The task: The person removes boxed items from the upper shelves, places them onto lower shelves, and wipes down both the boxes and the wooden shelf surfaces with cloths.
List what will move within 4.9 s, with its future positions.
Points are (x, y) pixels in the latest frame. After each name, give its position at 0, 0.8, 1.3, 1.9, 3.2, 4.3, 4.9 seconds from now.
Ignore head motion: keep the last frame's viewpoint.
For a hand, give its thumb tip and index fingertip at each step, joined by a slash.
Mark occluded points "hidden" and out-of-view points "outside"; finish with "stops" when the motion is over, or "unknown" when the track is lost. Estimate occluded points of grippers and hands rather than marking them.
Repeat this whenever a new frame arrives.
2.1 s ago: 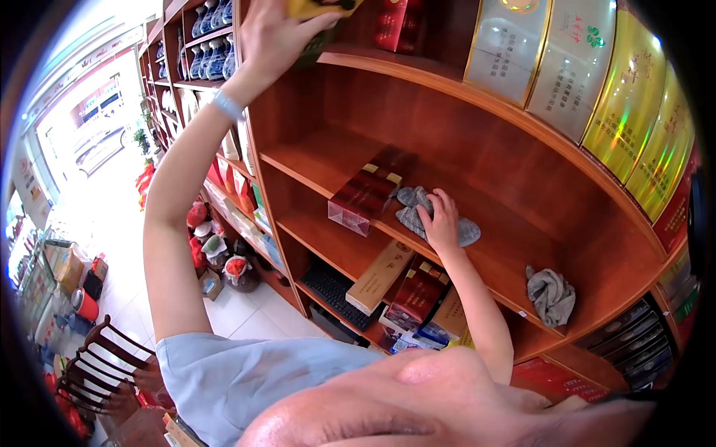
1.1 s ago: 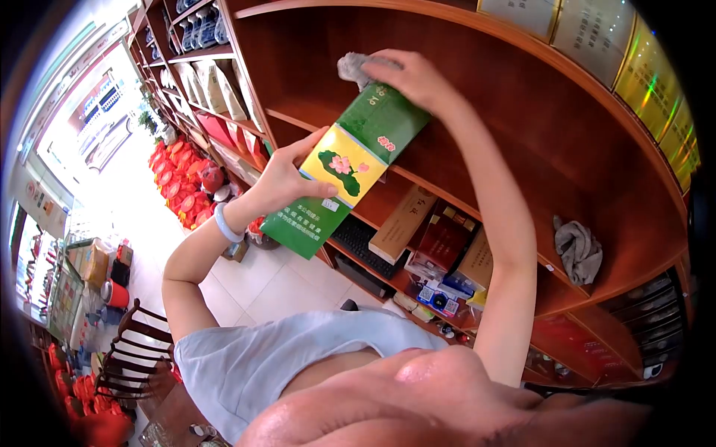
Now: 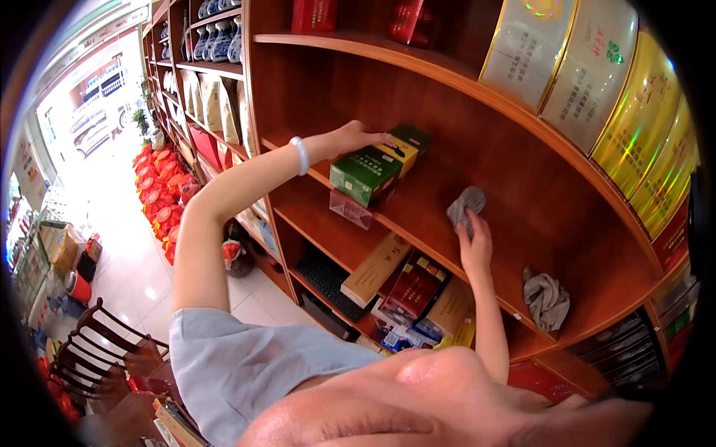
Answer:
glossy red carton with gold lettering: (414, 22) (426, 13) (436, 22) (441, 13) (440, 12) (255, 245) (280, 247)
gray striped cloth: (465, 208) (458, 212) (456, 211) (455, 211) (459, 213) (225, 212) (271, 189)
left hand: (390, 143)/(383, 143) outside outside (464, 3)/outside outside (268, 254)/(239, 206) (257, 216)/(253, 193)
right hand: (462, 224)/(469, 209) (453, 232)/(461, 217) (452, 231)/(458, 215) (450, 234)/(456, 217) (456, 229)/(463, 214) (224, 194)/(223, 199) (268, 213)/(275, 183)

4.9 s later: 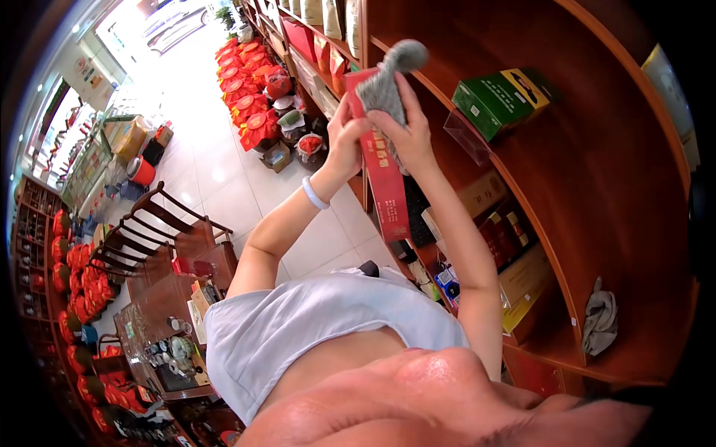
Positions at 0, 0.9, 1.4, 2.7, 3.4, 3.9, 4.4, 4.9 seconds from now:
glossy red carton with gold lettering: (380, 156) (412, 52) (510, 86) stops
gray striped cloth: (386, 89) (426, 192) (581, 255) (579, 251) (578, 252) (577, 250) (575, 248) (577, 242)
left hand: (363, 116)/(361, 90) (460, 3)/(452, 15) (571, 93)/(556, 68) unknown
right hand: (377, 116)/(391, 84) (445, 194)/(435, 191) (591, 260)/(600, 252) (581, 254)/(589, 252) (579, 253)/(587, 250) unknown

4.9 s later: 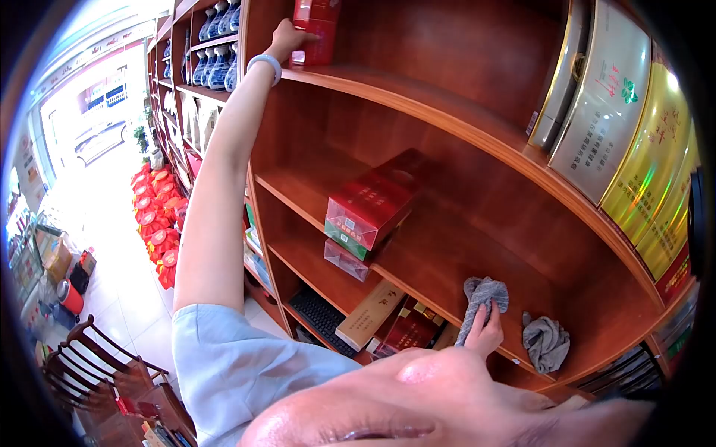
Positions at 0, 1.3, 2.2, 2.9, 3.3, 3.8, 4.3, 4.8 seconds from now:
red carton with flower emblem: (317, 27) (326, 22) (328, 30) (335, 22) (339, 17) (391, 26) (224, 187) (241, 334)
gray striped cloth: (482, 302) (481, 301) (481, 299) (480, 298) (481, 296) (481, 299) (448, 293) (241, 286)
left hand: (317, 35)/(297, 25) (337, 39)/(317, 15) outside outside outside (404, 12)/outside (222, 227)/(207, 204) (253, 325)/(244, 298)
right hand: (483, 306)/(492, 299) (481, 305)/(491, 298) (479, 306)/(490, 299) (479, 306)/(490, 299) (480, 306)/(490, 299) (481, 306)/(491, 300) (443, 307)/(448, 289) (242, 277)/(244, 266)

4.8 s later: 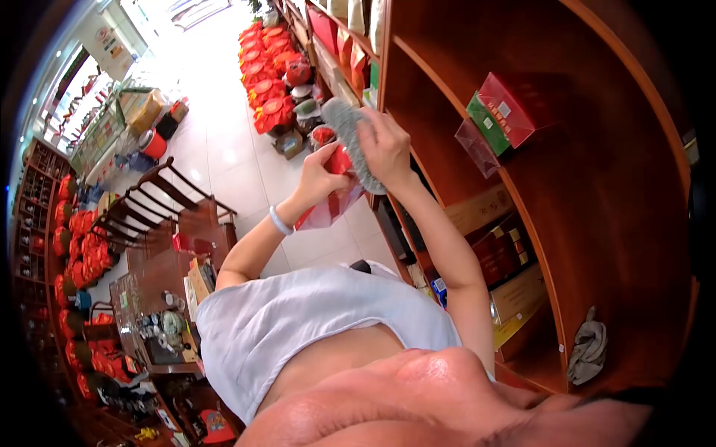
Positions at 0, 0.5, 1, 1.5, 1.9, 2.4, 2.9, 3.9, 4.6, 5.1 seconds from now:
red carton with flower emblem: (333, 188) (332, 135) (321, 107) (439, 53) (457, 79) (457, 90) stops
gray striped cloth: (352, 136) (368, 108) (373, 192) (597, 231) (593, 239) stops
crumpled gray-beige rag: (587, 350) (587, 350) (587, 350) (587, 350) (592, 350) (523, 75) outside hidden hidden hidden
left hand: (352, 181)/(352, 150) (334, 126)/(327, 105) (308, 89)/(304, 69) (452, 18)/(454, 25) (493, 55)/(489, 57) (552, 16)/(563, 34) (667, 114)/(662, 99) unknown
right hand: (360, 124)/(366, 114) (358, 145)/(380, 125) (388, 189)/(379, 180) (597, 256)/(611, 254) (603, 356)/(609, 354) (540, 64)/(581, 5) unknown

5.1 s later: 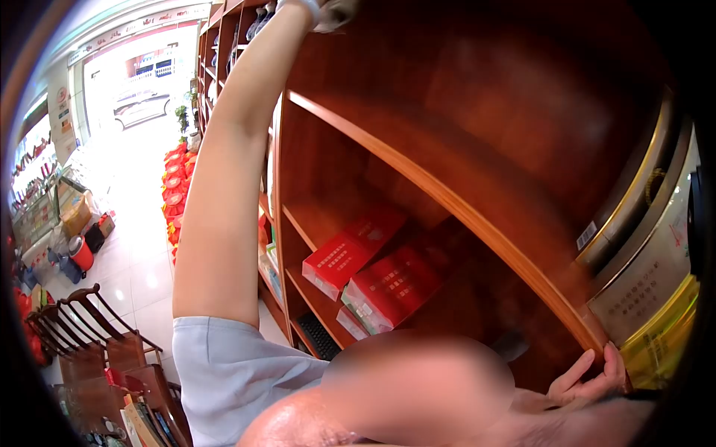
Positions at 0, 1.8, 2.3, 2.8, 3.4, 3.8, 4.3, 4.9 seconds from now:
crumpled gray-beige rag: (337, 13) (341, 13) (488, 53) (489, 60) (473, 91) (555, 177) (386, 86) (377, 92)
left hand: outside outside (487, 48)/(499, 32) (473, 57)/(477, 36) (471, 108)/(474, 110) (533, 175)/(528, 171) (374, 87)/(365, 83) (376, 99)/(377, 97)

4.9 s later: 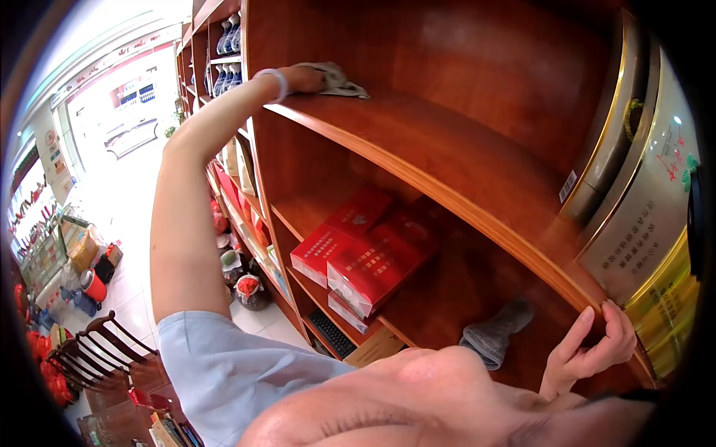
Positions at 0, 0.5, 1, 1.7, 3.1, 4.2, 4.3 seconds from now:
crumpled gray-beige rag: (333, 82) (434, 116) (342, 100) (413, 96) (507, 132) (312, 81) (318, 79)
left hand: (336, 89)/(338, 86) (420, 128)/(424, 108) (342, 114)/(347, 90) (413, 108)/(407, 97) (518, 150)/(514, 146) (312, 87)/(318, 77) (323, 87)/(339, 77)
right hand: (593, 310)/(608, 302) (592, 312)/(610, 304) (590, 308)/(606, 302) (594, 318)/(609, 305) (588, 311)/(605, 305) (598, 333)/(610, 305) (597, 329)/(609, 306)

